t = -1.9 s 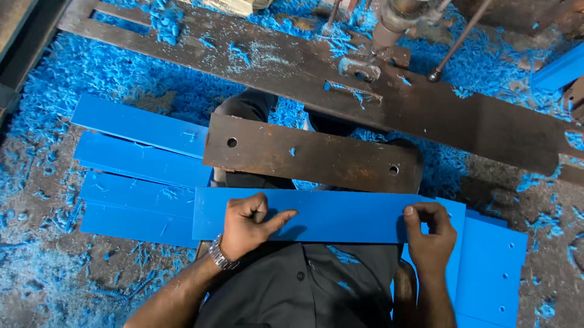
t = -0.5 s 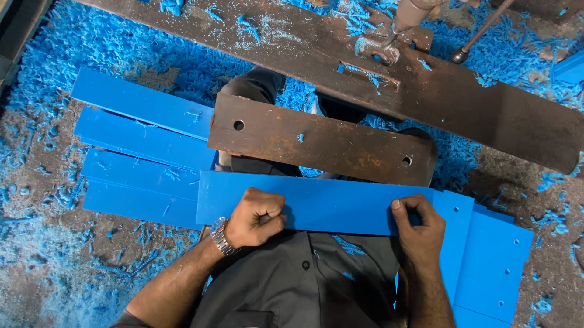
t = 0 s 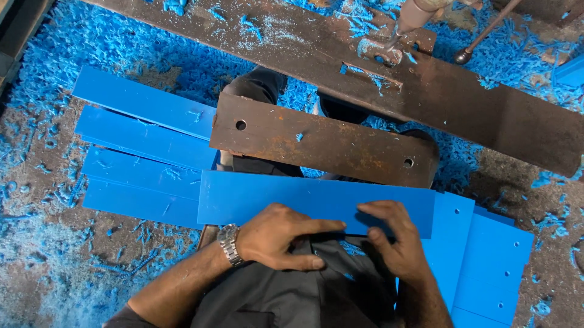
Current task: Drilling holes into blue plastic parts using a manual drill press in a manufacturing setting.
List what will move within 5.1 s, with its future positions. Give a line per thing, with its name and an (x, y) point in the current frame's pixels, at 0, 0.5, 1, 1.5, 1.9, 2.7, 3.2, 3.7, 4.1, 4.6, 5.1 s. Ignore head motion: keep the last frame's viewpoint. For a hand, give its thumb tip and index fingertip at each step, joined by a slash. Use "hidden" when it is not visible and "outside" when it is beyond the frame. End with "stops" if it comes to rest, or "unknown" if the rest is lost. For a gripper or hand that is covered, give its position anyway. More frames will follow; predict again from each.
rusty metal template with two holes: (323, 143) (323, 143) (323, 143) (323, 143) (323, 143) (323, 143) (323, 143) (323, 143) (323, 143) (328, 149) (346, 129)
left hand: (318, 262)/(339, 224) (337, 284)/(340, 245) (338, 280)/(343, 245) (337, 281)/(338, 248) (337, 281)/(335, 252) (337, 281)/(331, 251) (337, 283)/(335, 252) (341, 279)/(343, 250) (311, 245)/(320, 200) (313, 244)/(338, 205) (309, 234)/(342, 203)
right hand: (367, 228)/(363, 209) (336, 245)/(338, 233) (335, 246)/(337, 232) (335, 249)/(339, 237) (333, 250)/(334, 236) (328, 247)/(329, 235) (332, 244)/(333, 239) (338, 240)/(336, 240) (381, 200)/(394, 192) (327, 184)/(319, 128) (354, 180)/(362, 115)

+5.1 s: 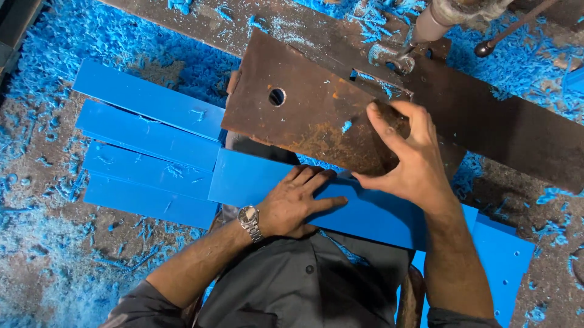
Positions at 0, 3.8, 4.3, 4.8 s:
rusty metal template with two holes: (351, 126) (369, 205) (363, 199) (367, 200)
right hand: (357, 177)/(368, 111) (355, 228)/(378, 177) (349, 226)/(370, 175) (347, 229)/(368, 177)

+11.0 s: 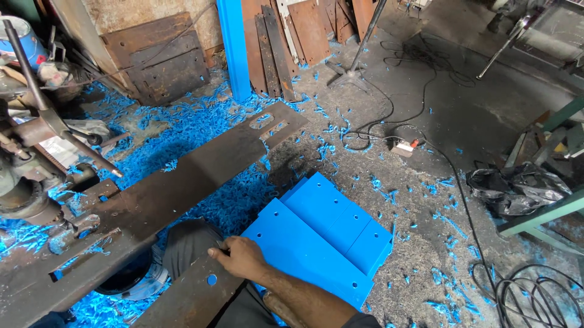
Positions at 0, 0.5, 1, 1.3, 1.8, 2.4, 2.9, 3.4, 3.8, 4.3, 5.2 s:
rusty metal template with two holes: (181, 305) (181, 307) (170, 323) outside outside outside outside outside outside outside outside
right hand: (210, 253)/(227, 254) (214, 248)/(230, 249) (212, 252)/(224, 243) (216, 263)/(228, 243) outside/(153, 308) outside/(162, 307) outside/(159, 308) outside/(159, 305) (196, 327)/(180, 294) outside/(194, 294) (143, 304)/(118, 257)

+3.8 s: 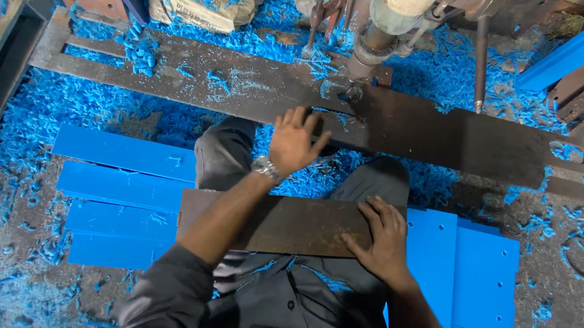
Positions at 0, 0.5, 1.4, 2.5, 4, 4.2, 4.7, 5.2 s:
rusty metal template with two holes: (292, 225) (285, 226) (242, 162) (246, 150) (266, 126) stops
drill press feed handle: (481, 62) (481, 62) (481, 62) (481, 82) (452, 81) (454, 78) stops
left hand: (330, 138)/(320, 118) (358, 250)/(373, 212) (247, 197)/(264, 144) (278, 176)/(289, 124) (314, 138)/(315, 83) stops
right hand: (345, 238)/(360, 206) (352, 263)/(369, 219) (334, 182)/(360, 135) (475, 131)/(490, 117) (423, 135)/(424, 134) (423, 133)/(426, 138) (416, 130)/(429, 131) (412, 125)/(421, 131)

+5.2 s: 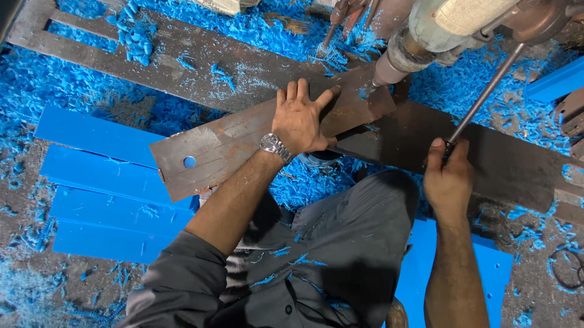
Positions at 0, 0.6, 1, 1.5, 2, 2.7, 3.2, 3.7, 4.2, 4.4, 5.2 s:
drill press feed handle: (485, 94) (486, 89) (480, 86) (480, 83) (478, 70) (468, 66) (479, 60) (538, 54) (543, 58) (545, 57) (530, 60)
right hand: (436, 140)/(443, 146) (433, 131)/(447, 130) (431, 123)/(446, 120) (431, 112)/(445, 112) (432, 94)/(450, 93) (440, 79)/(478, 60) (446, 67)/(465, 58) (536, 56)/(519, 77) (534, 65)/(514, 85) (534, 65)/(515, 83) (516, 71)/(504, 82)

